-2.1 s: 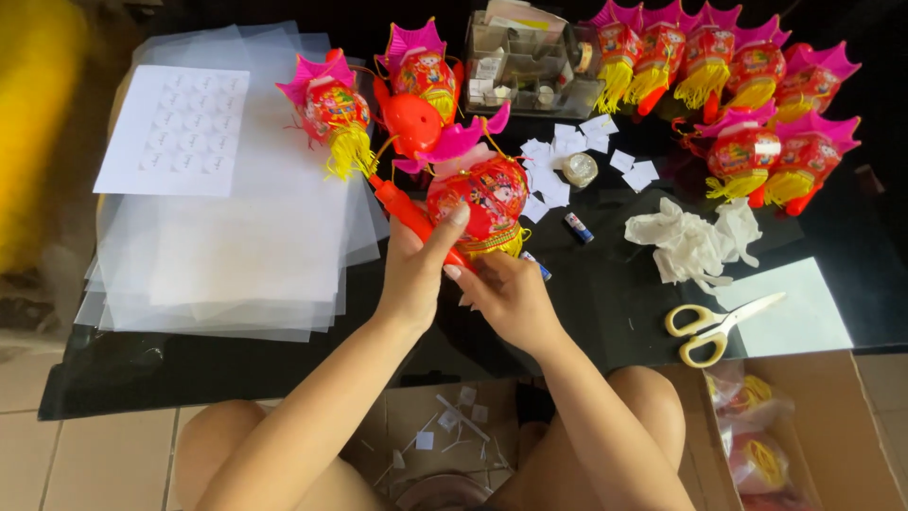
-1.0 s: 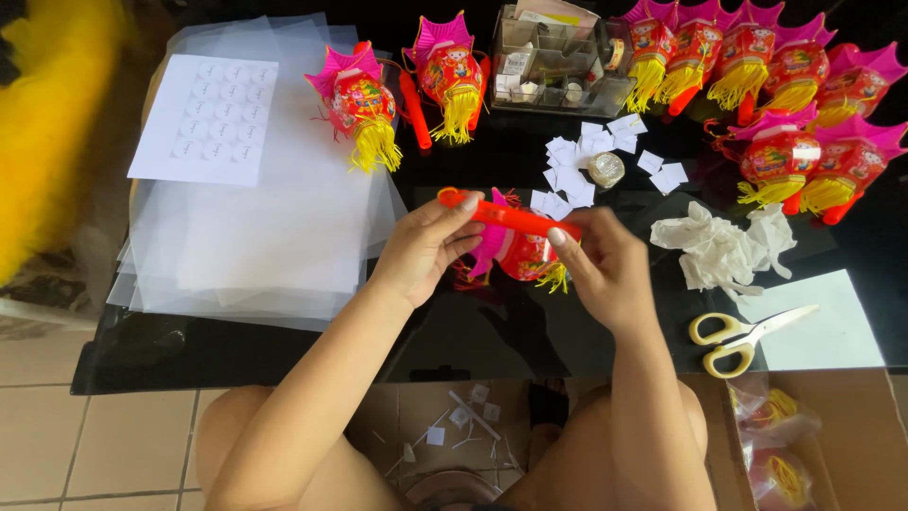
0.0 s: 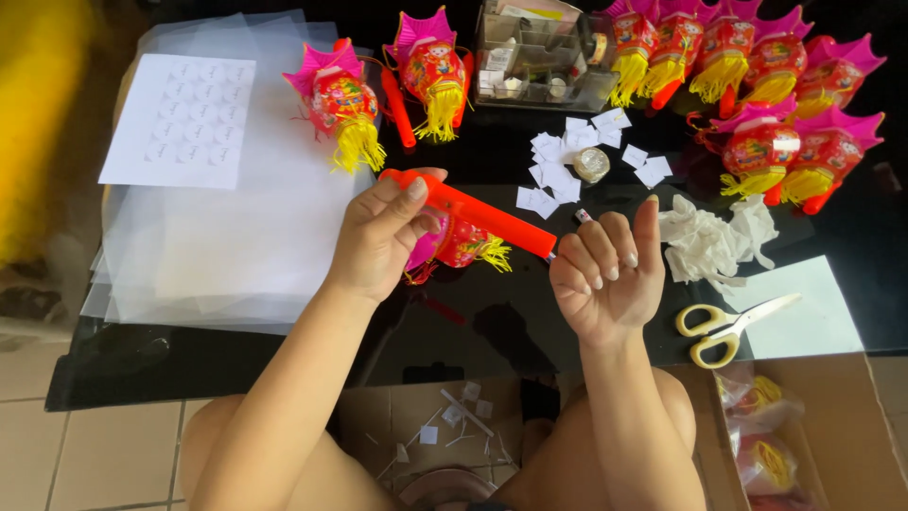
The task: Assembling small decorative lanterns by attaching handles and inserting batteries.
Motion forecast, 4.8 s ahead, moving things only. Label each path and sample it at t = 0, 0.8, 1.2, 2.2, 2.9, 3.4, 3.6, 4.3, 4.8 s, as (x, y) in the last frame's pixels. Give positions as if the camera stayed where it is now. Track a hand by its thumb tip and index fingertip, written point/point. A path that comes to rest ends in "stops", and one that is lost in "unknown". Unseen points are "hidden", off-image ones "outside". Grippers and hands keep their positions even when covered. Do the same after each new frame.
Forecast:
red plastic handle tube: (485, 217) (464, 227) (469, 234) (491, 230) (499, 224) (499, 224) (494, 223) (487, 201) (453, 230)
left hand: (421, 188)/(435, 176) (462, 205)/(465, 204) (443, 203)/(449, 192) (445, 184)/(445, 196) (449, 196)/(454, 179) (448, 194)/(450, 179) (446, 193)/(451, 178) (452, 209)/(435, 205) (485, 254)/(440, 235)
right hand: (653, 207)/(634, 266) (497, 258)/(492, 287) (479, 265)/(486, 257) (501, 263)/(531, 229) (515, 247)/(517, 227) (510, 246)/(523, 219) (534, 247)/(513, 220) (498, 236)/(479, 244) (541, 260)/(561, 232)

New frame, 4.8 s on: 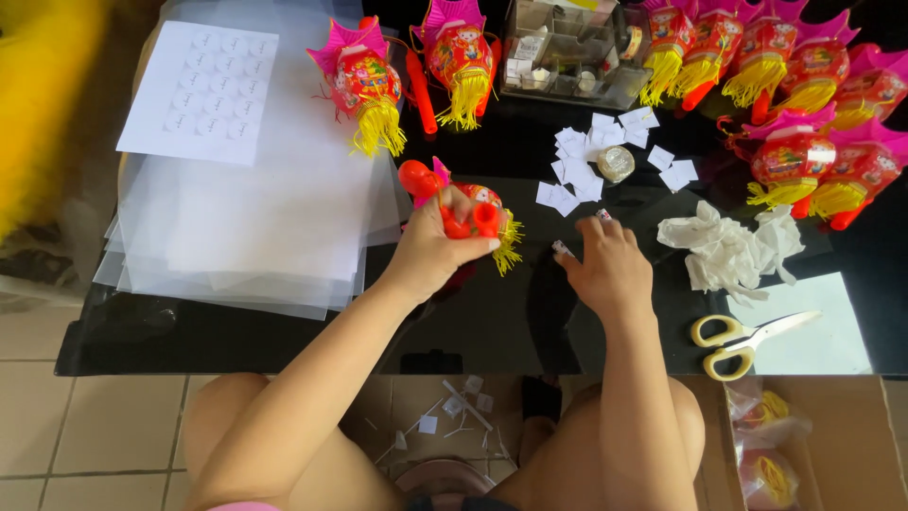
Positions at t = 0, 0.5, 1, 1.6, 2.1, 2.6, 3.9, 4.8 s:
red plastic handle tube: (475, 221) (498, 247) (500, 247) (495, 248) (500, 246) (503, 247) (502, 261) (499, 254)
blue and white AA battery: (563, 253) (565, 224) (610, 226) (549, 232) (541, 233) hidden hidden hidden
blue and white AA battery: (604, 217) (604, 217) (604, 217) (604, 217) (604, 217) (609, 219) (586, 254) (534, 258)
left hand: (507, 249)/(463, 225) (509, 267)/(477, 249) (508, 269)/(475, 248) (502, 268)/(471, 248) (505, 267)/(472, 249) (507, 269)/(471, 248) (507, 272)/(485, 256) (505, 272)/(481, 258)
right hand: (560, 258)/(582, 231) (569, 239)/(570, 193) (615, 236)/(619, 192) (541, 246)/(556, 205) (529, 246)/(536, 221) (601, 224)/(622, 204) (611, 250)/(614, 229) (554, 257)/(560, 241)

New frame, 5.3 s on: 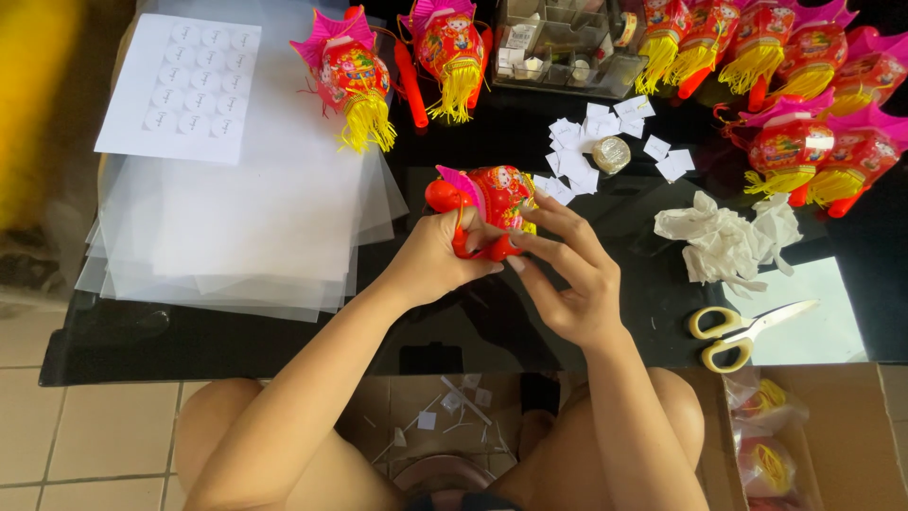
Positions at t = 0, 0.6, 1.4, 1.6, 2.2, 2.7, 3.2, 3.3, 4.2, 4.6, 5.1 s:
red plastic handle tube: (492, 250) (541, 223) (489, 246) (488, 238) (498, 249) (498, 242) (501, 237) (498, 230) (503, 236) (500, 239) (499, 250)
left hand: (494, 267)/(463, 252) (465, 186)/(459, 187) (460, 181)/(474, 185) (480, 188)/(474, 188) (486, 200)/(474, 189) (479, 195)/(470, 183) (475, 190)/(468, 177) (471, 186)/(465, 175) (474, 188)/(471, 176) (473, 189)/(469, 176) (491, 201)/(486, 186)
right hand: (512, 252)/(514, 235) (555, 215)/(546, 186) (491, 246)/(475, 240) (490, 249)/(485, 235) (506, 245)/(486, 237) (519, 242)/(513, 228) (490, 257)/(531, 215) (494, 252)/(516, 231) (497, 250)/(520, 234) (486, 258)/(516, 229) (507, 235)/(473, 251)

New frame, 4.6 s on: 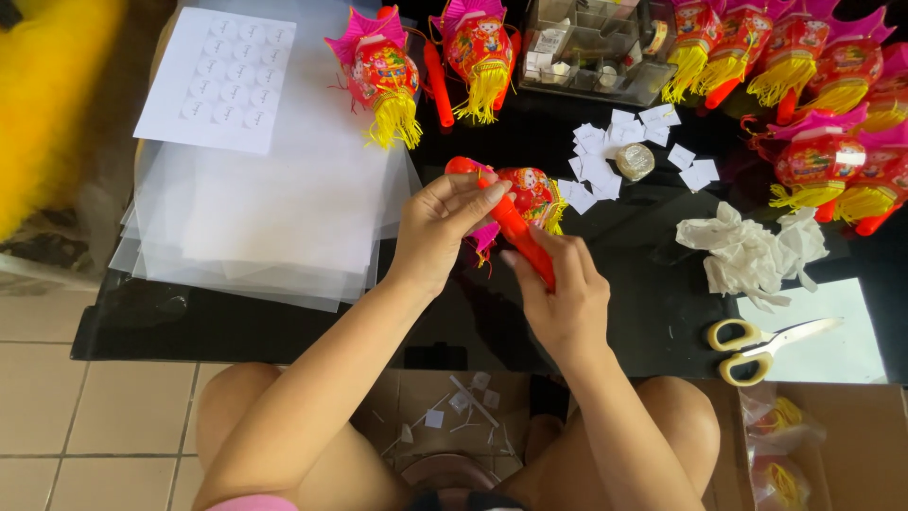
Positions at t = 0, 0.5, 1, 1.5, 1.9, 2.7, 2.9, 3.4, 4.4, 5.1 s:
red lantern with pink roof and yellow tassel: (526, 202) (526, 202) (557, 307) (519, 238) (515, 230) (521, 237) (521, 238) (520, 237) (519, 237) (508, 321)
red plastic handle tube: (524, 238) (522, 250) (668, 315) (642, 229) (606, 228) (603, 224) (605, 224) (602, 223) (601, 223) (617, 354)
left hand: (500, 188)/(495, 176) (517, 201)/(511, 186) (542, 354)/(538, 200) (487, 234)/(506, 198) (494, 211)/(519, 180) (503, 209)/(525, 183) (501, 209)/(524, 185) (502, 210)/(525, 191) (497, 207)/(524, 197) (476, 374)/(572, 253)
right hand: (508, 257)/(539, 229) (531, 235)/(495, 250) (685, 339)/(612, 315) (668, 229)/(609, 256) (630, 218)/(572, 231) (636, 218)/(575, 252) (637, 217)/(578, 256) (635, 217)/(573, 251) (633, 215)/(574, 250) (629, 252)/(576, 277)

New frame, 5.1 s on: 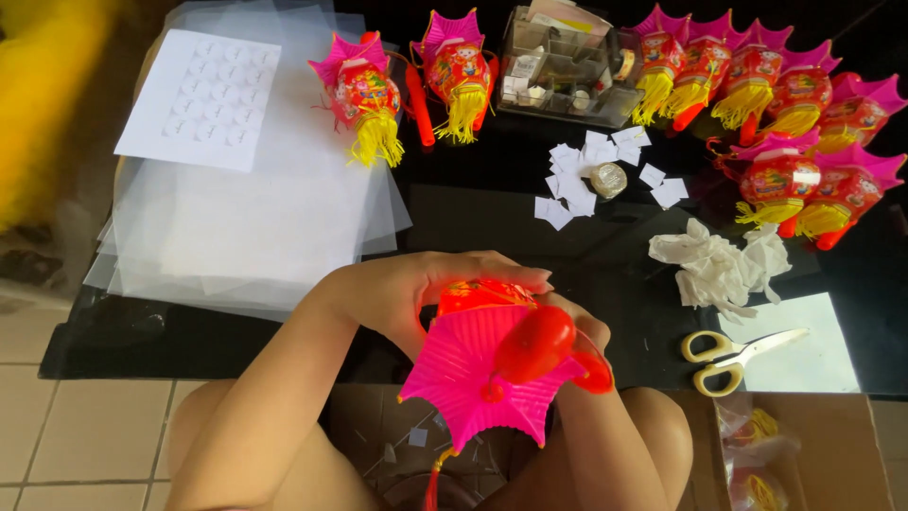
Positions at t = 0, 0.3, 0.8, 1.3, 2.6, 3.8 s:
red lantern with pink roof and yellow tassel: (482, 338) (501, 297) (496, 231) (490, 230) (503, 234) (479, 269)
red plastic handle tube: (592, 369) (597, 320) (566, 233) (552, 237) hidden (534, 244)
left hand: (448, 391)/(539, 272) (455, 326)/(530, 255) (462, 185)/(522, 223) (457, 184)/(509, 225) (522, 259)/(477, 186) (473, 241)/(423, 209)
right hand: (601, 270)/(551, 294) (610, 262)/(561, 318) (598, 233)/(553, 261) (577, 227)/(542, 251) (597, 232)/(547, 260) (547, 231)/(510, 242)

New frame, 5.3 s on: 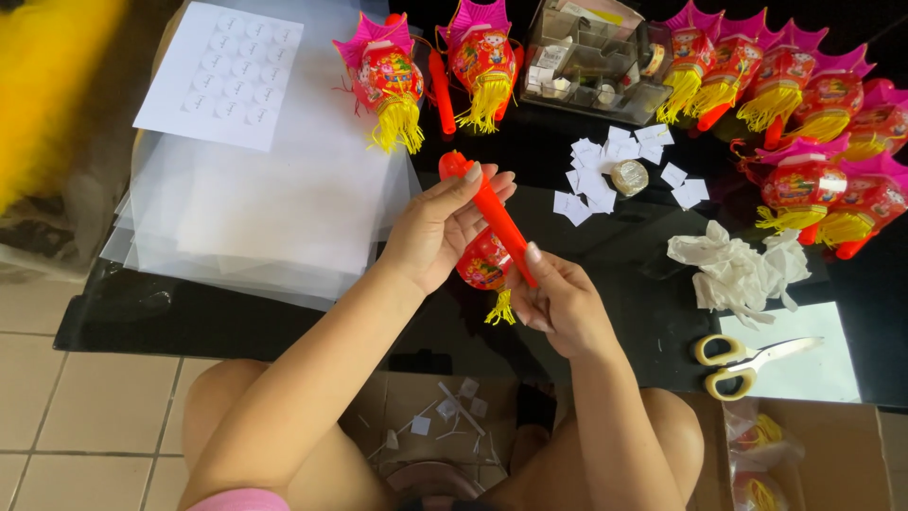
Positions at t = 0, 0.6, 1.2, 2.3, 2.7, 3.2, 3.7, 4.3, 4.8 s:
red plastic handle tube: (502, 227) (502, 228) (505, 228) (502, 222) (519, 225) (541, 224) (480, 197) (548, 226) (506, 262)
blue and white AA battery: hidden hidden hidden hidden hidden (462, 216) (457, 215) (468, 230) (492, 231)
left hand: (480, 170)/(496, 163) (473, 165)/(490, 159) (470, 166)/(489, 159) (462, 165)/(484, 162) (460, 167)/(484, 163) (433, 171)/(463, 184) (437, 175)/(466, 186) (453, 172)/(484, 187) (465, 186)/(498, 196)
right hand: (533, 245)/(504, 281) (527, 248)/(504, 267) (532, 239)/(514, 259) (525, 241)/(507, 246) (524, 249)/(546, 225) (545, 223)/(559, 212) (454, 192)/(483, 193) (515, 244)/(511, 223) (480, 253)/(494, 226)

